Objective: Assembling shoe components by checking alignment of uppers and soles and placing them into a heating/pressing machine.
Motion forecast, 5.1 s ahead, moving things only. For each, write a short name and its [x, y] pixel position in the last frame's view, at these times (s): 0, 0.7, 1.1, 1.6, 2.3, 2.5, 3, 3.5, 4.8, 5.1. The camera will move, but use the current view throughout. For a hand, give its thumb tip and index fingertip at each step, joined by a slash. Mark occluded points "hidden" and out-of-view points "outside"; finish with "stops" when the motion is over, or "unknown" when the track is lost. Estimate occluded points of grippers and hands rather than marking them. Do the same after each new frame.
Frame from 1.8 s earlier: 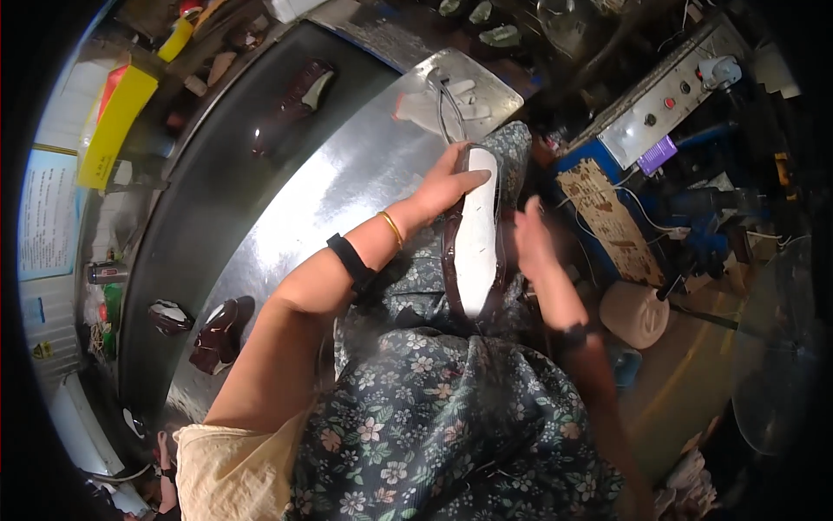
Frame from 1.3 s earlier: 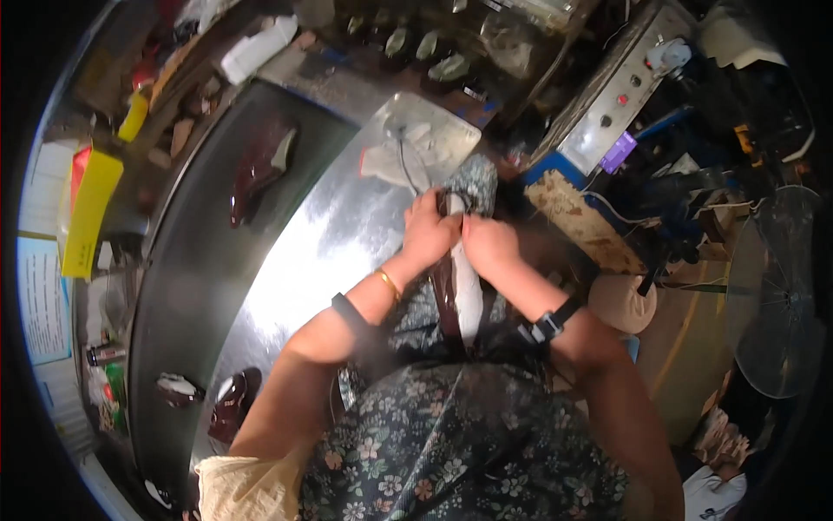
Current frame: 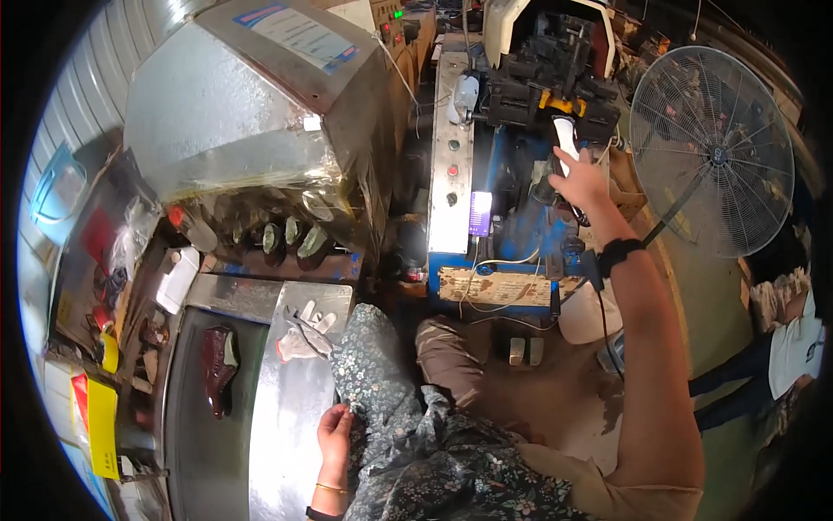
burgundy leather shoe with white insole: [566, 146] [555, 123] [572, 110] [572, 124] stops
burgundy leather shoe with white insole: [219, 369] [219, 369] [215, 358] [223, 394] [377, 434] [367, 421] [374, 365] [367, 406] [361, 420] [357, 407]
left hand: [347, 414]/[346, 407] [299, 407]/[297, 403] [225, 394]/[205, 389] [255, 432]/[273, 419] [345, 373]/[366, 372] [345, 374]/[361, 361] [369, 342]/[376, 331] [351, 362]/[344, 348] [344, 396]/[338, 405] [332, 385]/[343, 399]
right hand: [558, 178]/[560, 148] [553, 146]/[553, 125] [573, 126]/[571, 111] [508, 151]/[495, 131] [407, 407]/[393, 395] [390, 402]/[382, 377] [398, 355]/[382, 340] [389, 365]/[391, 376] [363, 396]/[372, 373] [365, 391]/[374, 363]

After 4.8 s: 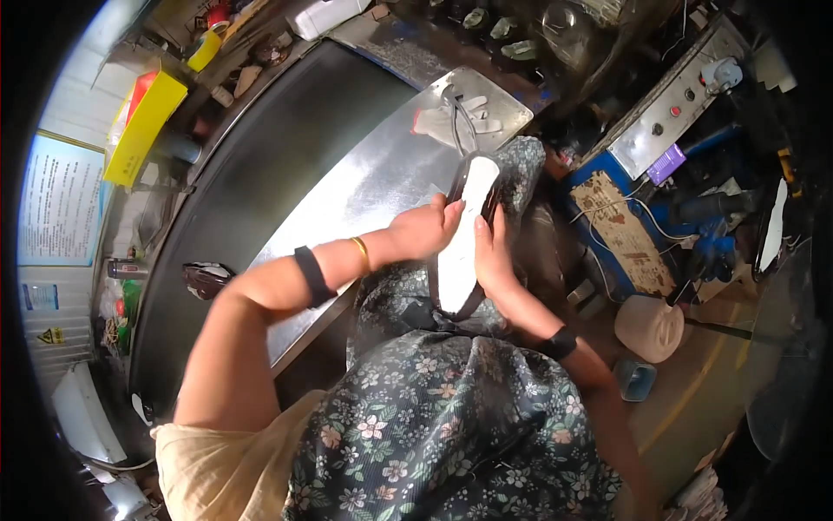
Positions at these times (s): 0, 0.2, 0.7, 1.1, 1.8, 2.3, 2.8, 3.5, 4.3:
burgundy leather shoe with white insole: [772, 227] [772, 227] hidden hidden hidden [749, 197] [421, 187] [511, 273] [421, 11]
burgundy leather shoe with white insole: [465, 237] [470, 222] [490, 238] [479, 215] [403, 204] [335, 207] [332, 210] [332, 210] [347, 197]
left hand: [462, 201]/[441, 206] [459, 182]/[450, 203] [498, 154]/[482, 169] [469, 253]/[466, 199] [409, 245]/[387, 208] [332, 236]/[330, 213] [365, 132]/[406, 131] [405, 214]/[389, 179] [344, 165]/[344, 168]
right hand: [478, 215]/[497, 199] [483, 212]/[506, 193] [510, 145]/[506, 160] [509, 123]/[492, 134] unknown

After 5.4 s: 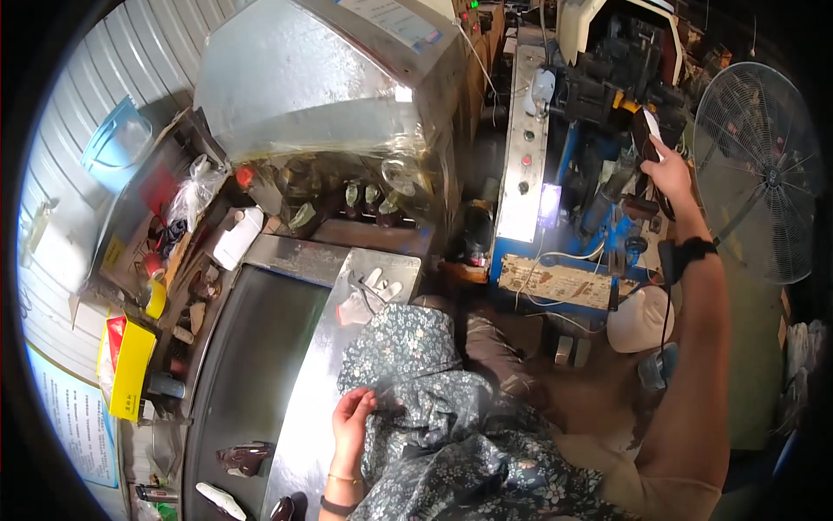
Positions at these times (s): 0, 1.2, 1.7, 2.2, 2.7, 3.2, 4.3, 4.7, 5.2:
burgundy leather shoe with white insole: [648, 143] [631, 123] [624, 139] stops
burgundy leather shoe with white insole: [245, 457] [245, 457] [242, 446] [346, 355] [431, 378] [433, 377] [427, 373] [409, 382] [418, 376]
left hand: [366, 398]/[365, 391] [348, 401]/[347, 397] [257, 428]/[250, 459] [349, 403]/[321, 361] [416, 302]/[431, 311] [425, 333]/[409, 314] [385, 336]/[402, 333] [386, 359]/[381, 371] [372, 312]/[391, 344]
right hand: [648, 168]/[651, 137] [629, 145]/[629, 120] [599, 171]/[588, 152] [342, 281]/[332, 264] [407, 331]/[406, 315] [444, 357]/[441, 349] [426, 362]/[428, 342] [406, 368]/[418, 344] [418, 299]/[417, 319]

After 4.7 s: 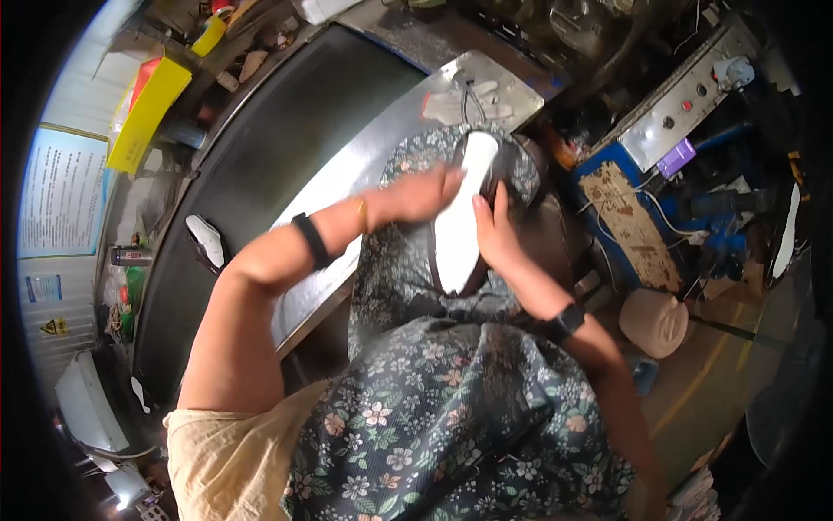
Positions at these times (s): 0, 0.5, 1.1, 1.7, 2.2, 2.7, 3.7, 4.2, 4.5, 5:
burgundy leather shoe with white insole: [785, 232] [785, 232] [785, 232] [795, 217] [658, 167] [492, 244] [466, 20] stops
burgundy leather shoe with white insole: [466, 215] [476, 213] [484, 209] [372, 171] [368, 165] [368, 165] [746, 134] [797, 216] [805, 228] [799, 177]
left hand: [460, 175]/[442, 186] [472, 118]/[469, 164] [482, 260]/[465, 205] [376, 247]/[379, 208] [549, 170]/[549, 148] [431, 195]/[412, 154] [478, 218]/[476, 167] [461, 212]/[465, 200] [468, 220]/[474, 210] [344, 176]/[334, 166]
right hand: [475, 199]/[498, 182] [529, 136]/[510, 156] [521, 123]/[502, 131] [767, 227]/[793, 218] [620, 242]/[684, 196] [558, 256]/[528, 245] [730, 191]/[751, 164] [767, 207]/[782, 198] [771, 213]/[789, 207] [759, 134]/[769, 114]

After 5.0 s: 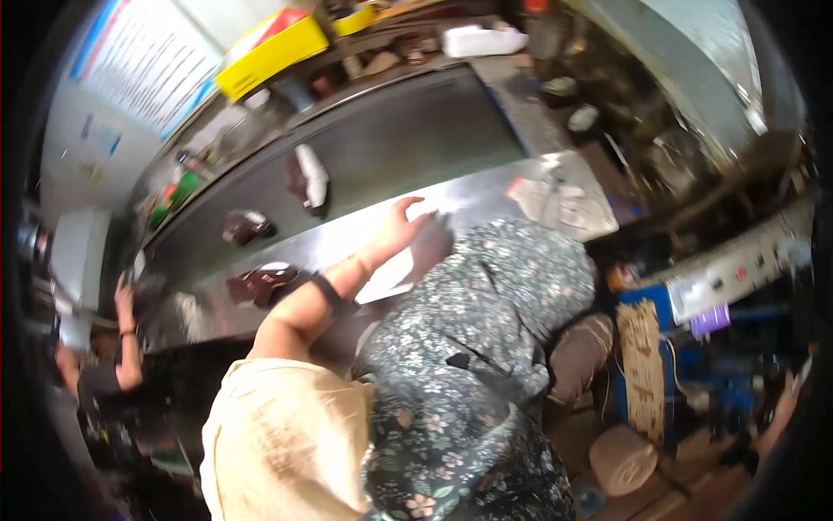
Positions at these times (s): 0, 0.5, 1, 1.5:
burgundy leather shoe with white insole: [798, 380] [794, 362] stops
burgundy leather shoe with white insole: [308, 178] [324, 168] [540, 267] [540, 310]
left hand: [424, 216]/[419, 202] [343, 177]/[343, 188] [527, 302]/[531, 241] [570, 299]/[585, 261]
right hand: [790, 323]/[806, 305] [791, 348]/[803, 334] [612, 223]/[617, 213] [575, 282]/[581, 262]

